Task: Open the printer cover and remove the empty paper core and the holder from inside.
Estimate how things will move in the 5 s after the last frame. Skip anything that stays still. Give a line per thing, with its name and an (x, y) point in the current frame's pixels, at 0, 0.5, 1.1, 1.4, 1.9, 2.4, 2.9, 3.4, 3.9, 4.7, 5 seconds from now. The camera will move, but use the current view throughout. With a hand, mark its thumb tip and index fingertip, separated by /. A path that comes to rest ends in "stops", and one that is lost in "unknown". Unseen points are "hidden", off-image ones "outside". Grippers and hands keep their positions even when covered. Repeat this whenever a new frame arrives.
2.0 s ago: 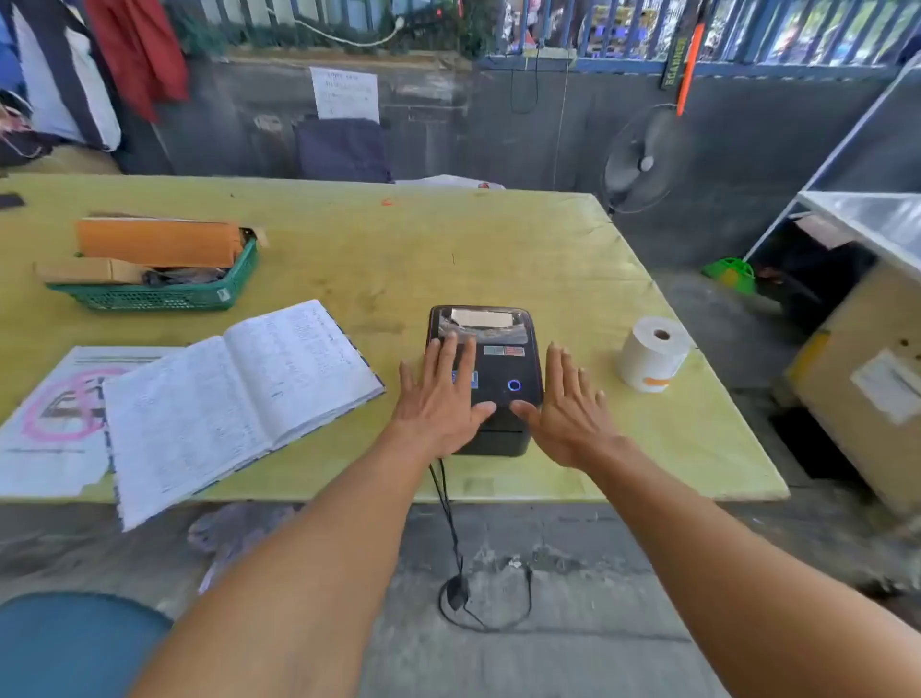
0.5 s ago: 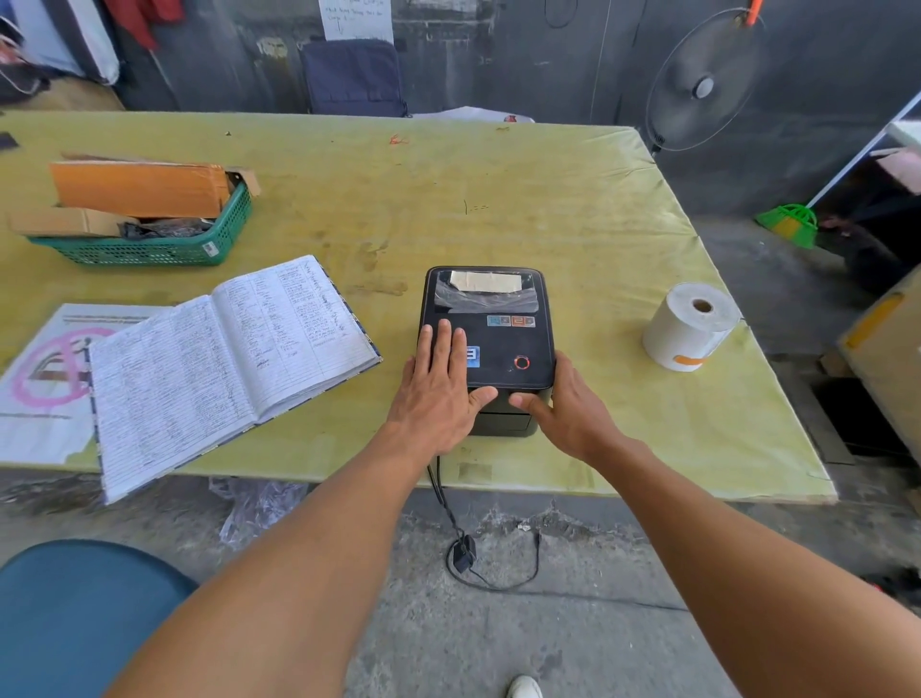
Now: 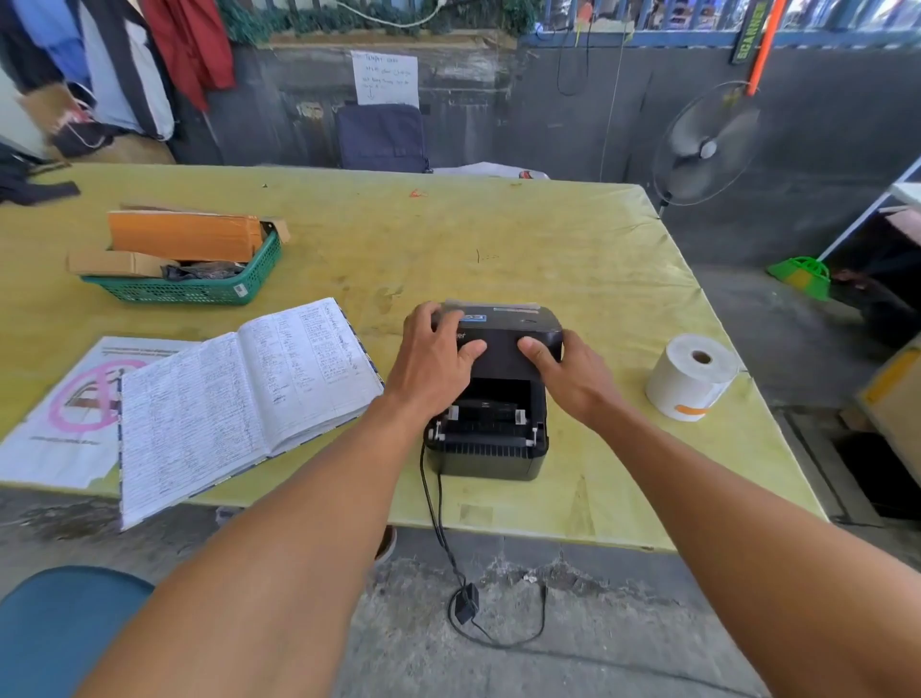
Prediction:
black label printer cover: (494, 337) (494, 268) (495, 255) (494, 259) stops
empty brown cardboard core: hidden (492, 363) (492, 363) (492, 363) (491, 363) (493, 365) (521, 329) (635, 422) (647, 469) (642, 451) (621, 447)
black holder spindle: hidden hidden hidden hidden (489, 357) (491, 356) (522, 325) (642, 420) (661, 469) (654, 449) (710, 460)
flat black holder end plate: hidden hidden hidden hidden (528, 358) (528, 356) (560, 331) (682, 432) (734, 462) (733, 486) (733, 494)
flat black holder end plate: hidden hidden hidden hidden (455, 357) (458, 355) (484, 319) (591, 411) (607, 468) (601, 452) (581, 445)
left hand: (479, 339)/(455, 309) (452, 255)/(434, 232) (448, 226)/(444, 213) (448, 231)/(442, 217) (442, 374)/(452, 345) (461, 355)/(462, 345) (490, 298)/(493, 309) (622, 409)/(601, 400) (642, 463)/(616, 458) (635, 445)/(613, 441) (608, 438)/(597, 435)
right hand: (524, 335)/(545, 344) (545, 247)/(548, 276) (540, 221)/(544, 253) (544, 227)/(550, 250) (538, 366)/(534, 345) (521, 367)/(523, 352) (557, 318)/(551, 330) (675, 414)/(664, 432) (720, 463)/(743, 485) (685, 442)/(681, 456) (745, 431)/(728, 434)

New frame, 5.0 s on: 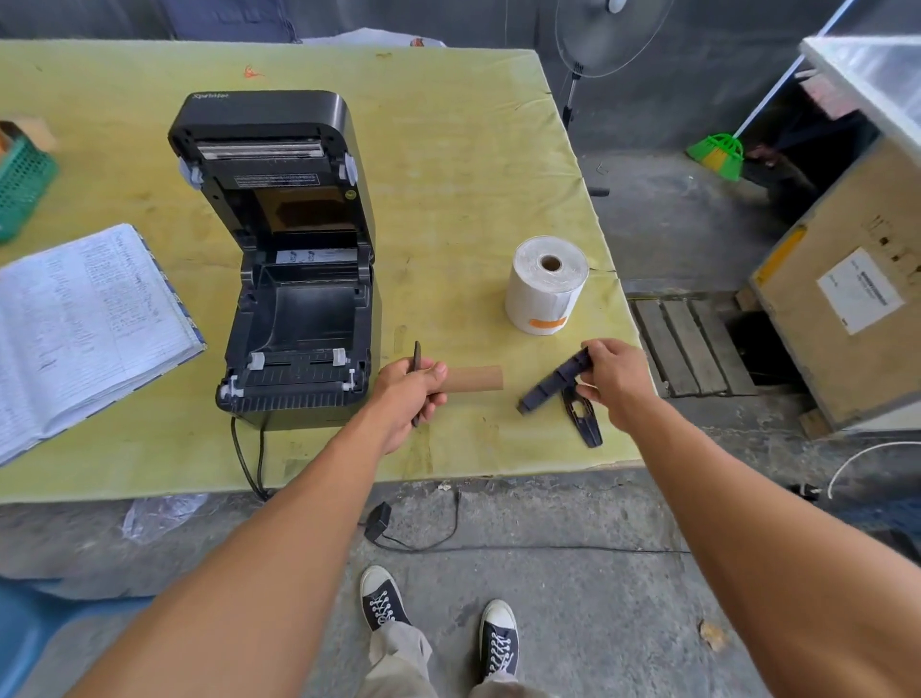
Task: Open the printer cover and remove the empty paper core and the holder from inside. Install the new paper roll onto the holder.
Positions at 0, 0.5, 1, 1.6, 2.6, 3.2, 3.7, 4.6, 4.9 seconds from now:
empty brown cardboard core: (463, 379) (456, 376) (474, 351) (489, 400) stops
black holder spindle: (555, 381) (534, 408) stops
flat black holder end plate: (416, 383) (409, 382) (435, 367) (433, 410) stops
white paper roll: (545, 285) (545, 285) (545, 285) (545, 285) (545, 285) (546, 284) (549, 285) (481, 281) (485, 285)
small orange tape strip: (547, 322) (547, 322) (547, 322) (547, 322) (547, 322) (547, 325) (554, 326) (497, 259) hidden
left hand: (444, 372)/(437, 368) (436, 368)/(431, 366) (449, 348)/(454, 353) (444, 403)/(438, 408) (429, 387)/(419, 382) (533, 299)/(539, 265) (570, 291)/(547, 267) (438, 222)/(457, 261) (443, 230)/(453, 265)
right hand: (594, 345)/(578, 349) (529, 356)/(524, 356) (491, 334)/(494, 346) (472, 383)/(498, 371) (504, 366)/(528, 349) (562, 344)/(590, 330) (577, 318)/(578, 293) (485, 274)/(487, 236) (491, 261)/(494, 256)

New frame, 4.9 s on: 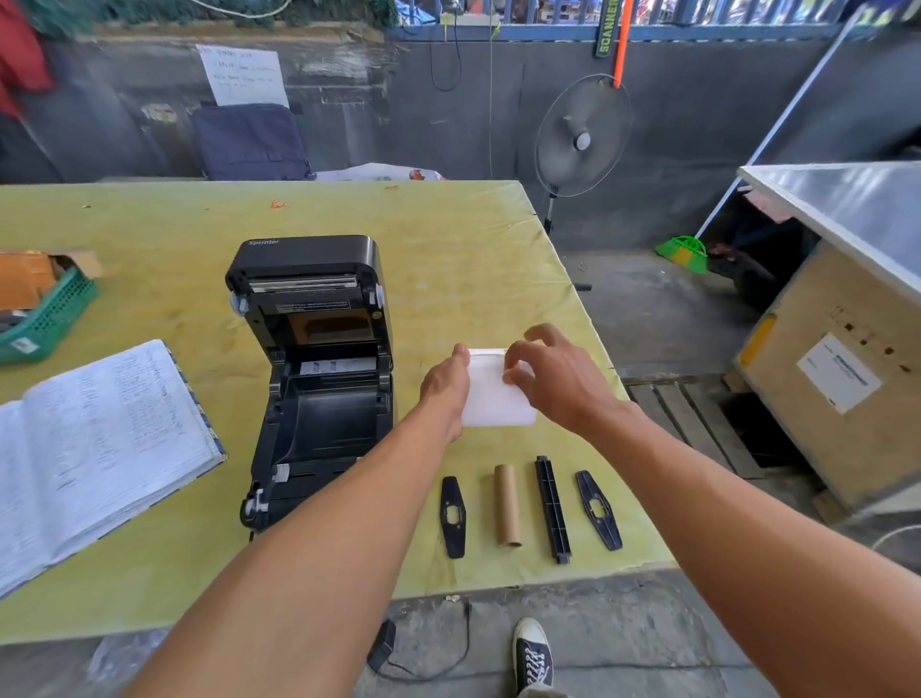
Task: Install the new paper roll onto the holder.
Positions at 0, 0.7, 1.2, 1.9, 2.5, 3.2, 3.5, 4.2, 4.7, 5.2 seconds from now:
black holder spindle: (553, 509) (553, 509) (553, 509) (553, 509) (553, 509) (554, 513) (555, 508) (571, 323) (558, 319) (539, 326)
white paper roll: (497, 387) (491, 375) (489, 369) (480, 367) (486, 378) (486, 387) (482, 368) (493, 333) (500, 322) (495, 325)
left hand: (460, 343)/(468, 372) (461, 337)/(469, 361) (458, 336)/(467, 356) (446, 329)/(457, 352) (461, 352)/(457, 368) (456, 353)/(466, 365) (456, 333)/(458, 349) (462, 293)/(463, 322) (468, 280)/(468, 309) (465, 279)/(463, 310)
right hand: (507, 370)/(508, 365) (546, 323)/(544, 327) (548, 404)/(547, 412) (511, 353)/(511, 360) (498, 362)/(495, 391) (548, 476)/(557, 466) (548, 468)/(555, 456) (610, 303)/(637, 309) (585, 299)/(620, 310) (547, 325)/(547, 328)

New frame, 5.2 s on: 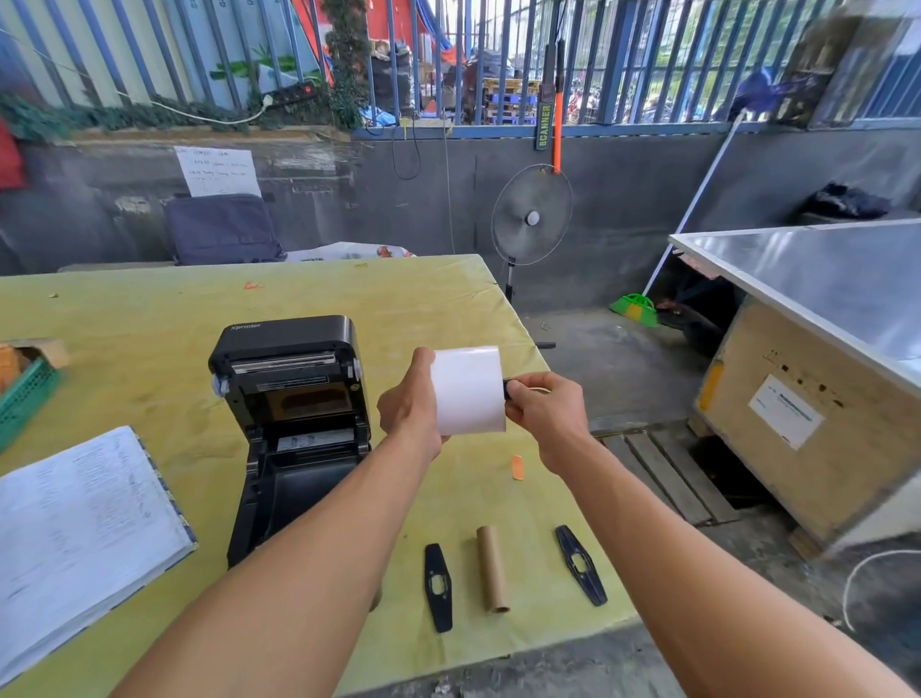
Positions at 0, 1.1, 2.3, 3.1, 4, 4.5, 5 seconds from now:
black holder spindle: (507, 389) (487, 428) hidden hidden hidden hidden hidden
flat black holder end plate: (580, 564) (547, 488) (510, 429) (507, 448) (535, 463) (544, 470) (530, 426)
flat black holder end plate: (437, 586) (437, 586) (437, 586) (437, 586) (439, 580) (433, 521) (431, 452)
white paper roll: (466, 390) (480, 430) (473, 430) (462, 449) (487, 476) (499, 485) (485, 443)
left hand: (436, 351)/(437, 378) (452, 396)/(451, 423) (444, 392)/(443, 418) (424, 412)/(430, 440) (454, 582)/(416, 569) (444, 533)/(444, 537) (434, 477)/(440, 453)
right hand: (513, 387)/(513, 389) (545, 480)/(548, 486) (518, 432)/(513, 427) (469, 409)/(481, 438) (495, 444)/(507, 468) (506, 453)/(523, 479) (491, 410)/(505, 436)

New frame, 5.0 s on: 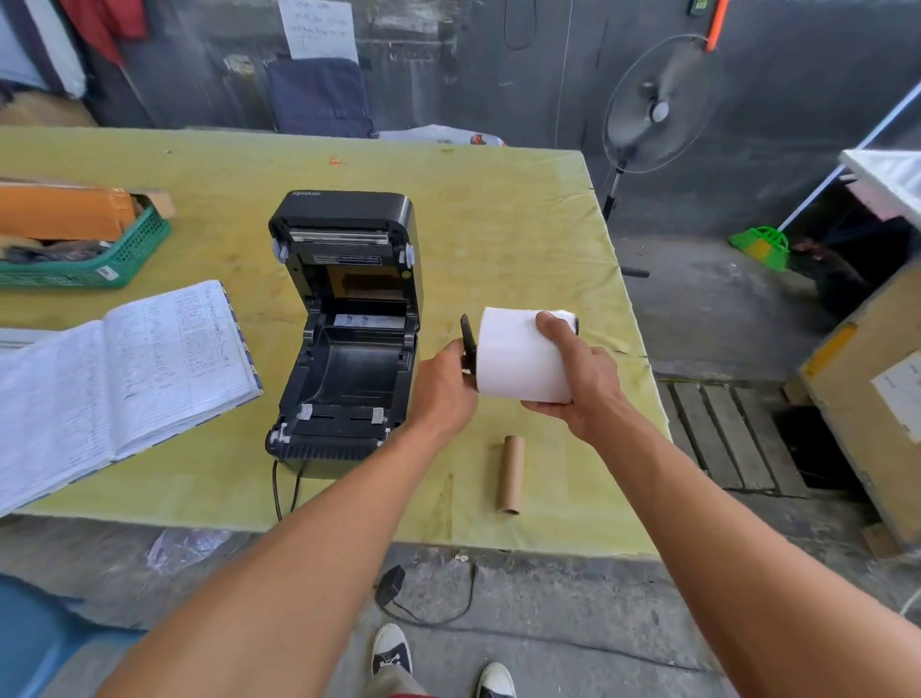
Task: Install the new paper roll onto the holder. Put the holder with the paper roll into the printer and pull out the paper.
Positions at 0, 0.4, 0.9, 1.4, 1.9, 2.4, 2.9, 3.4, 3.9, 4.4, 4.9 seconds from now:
flat black holder end plate: (577, 345) (573, 321) (559, 309) (525, 314) (382, 326) hidden hidden hidden hidden hidden hidden
flat black holder end plate: (469, 353) (470, 330) (461, 320) (428, 320) (294, 321) hidden hidden hidden hidden hidden hidden
white paper roll: (525, 354) (520, 331) (510, 323) (475, 323) (336, 323) (332, 333) (337, 341) (346, 344) (347, 352) stops
left hand: (467, 377)/(478, 355) (466, 323)/(478, 310) (487, 307)/(495, 324) (446, 306)/(458, 312) (305, 306)/(324, 317) (303, 326)/(319, 331) (310, 335)/(325, 331) (321, 336)/(330, 332) (325, 346)/(326, 341) (333, 367)/(335, 301) (322, 394)/(331, 337)
right hand: (538, 320)/(551, 352) (533, 298)/(539, 328) (524, 297)/(544, 320) (498, 308)/(521, 308) (349, 320)/(381, 307) (337, 337)/(368, 324) (347, 348)/(369, 334) (351, 348)/(380, 342) (354, 356)/(385, 347) (352, 372)/(375, 307) (358, 388)/(358, 350)

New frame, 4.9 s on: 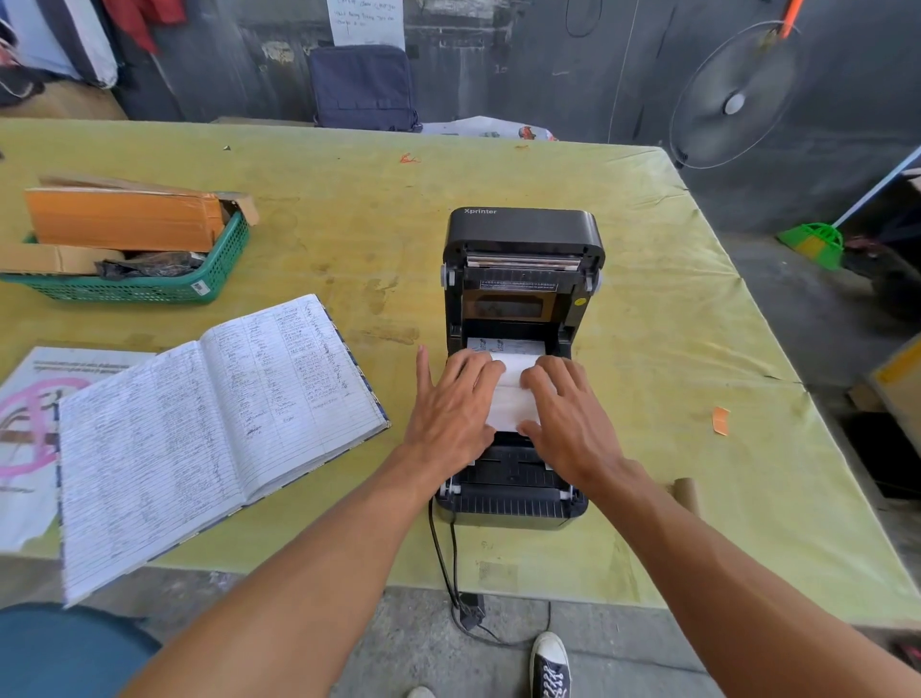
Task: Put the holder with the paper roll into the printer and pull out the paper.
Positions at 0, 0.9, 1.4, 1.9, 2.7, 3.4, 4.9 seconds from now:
left hand: (481, 434)/(496, 373) (469, 424)/(496, 393) (454, 436)/(471, 432) (488, 461)/(497, 450) (472, 472)/(484, 469) (463, 462)/(486, 468) (460, 500)/(476, 515)
right hand: (526, 429)/(528, 388) (553, 445)/(544, 437) (544, 469)/(535, 457) (536, 474)/(528, 466) (529, 471)/(524, 459) (533, 467)/(531, 457) (546, 513)/(538, 515)

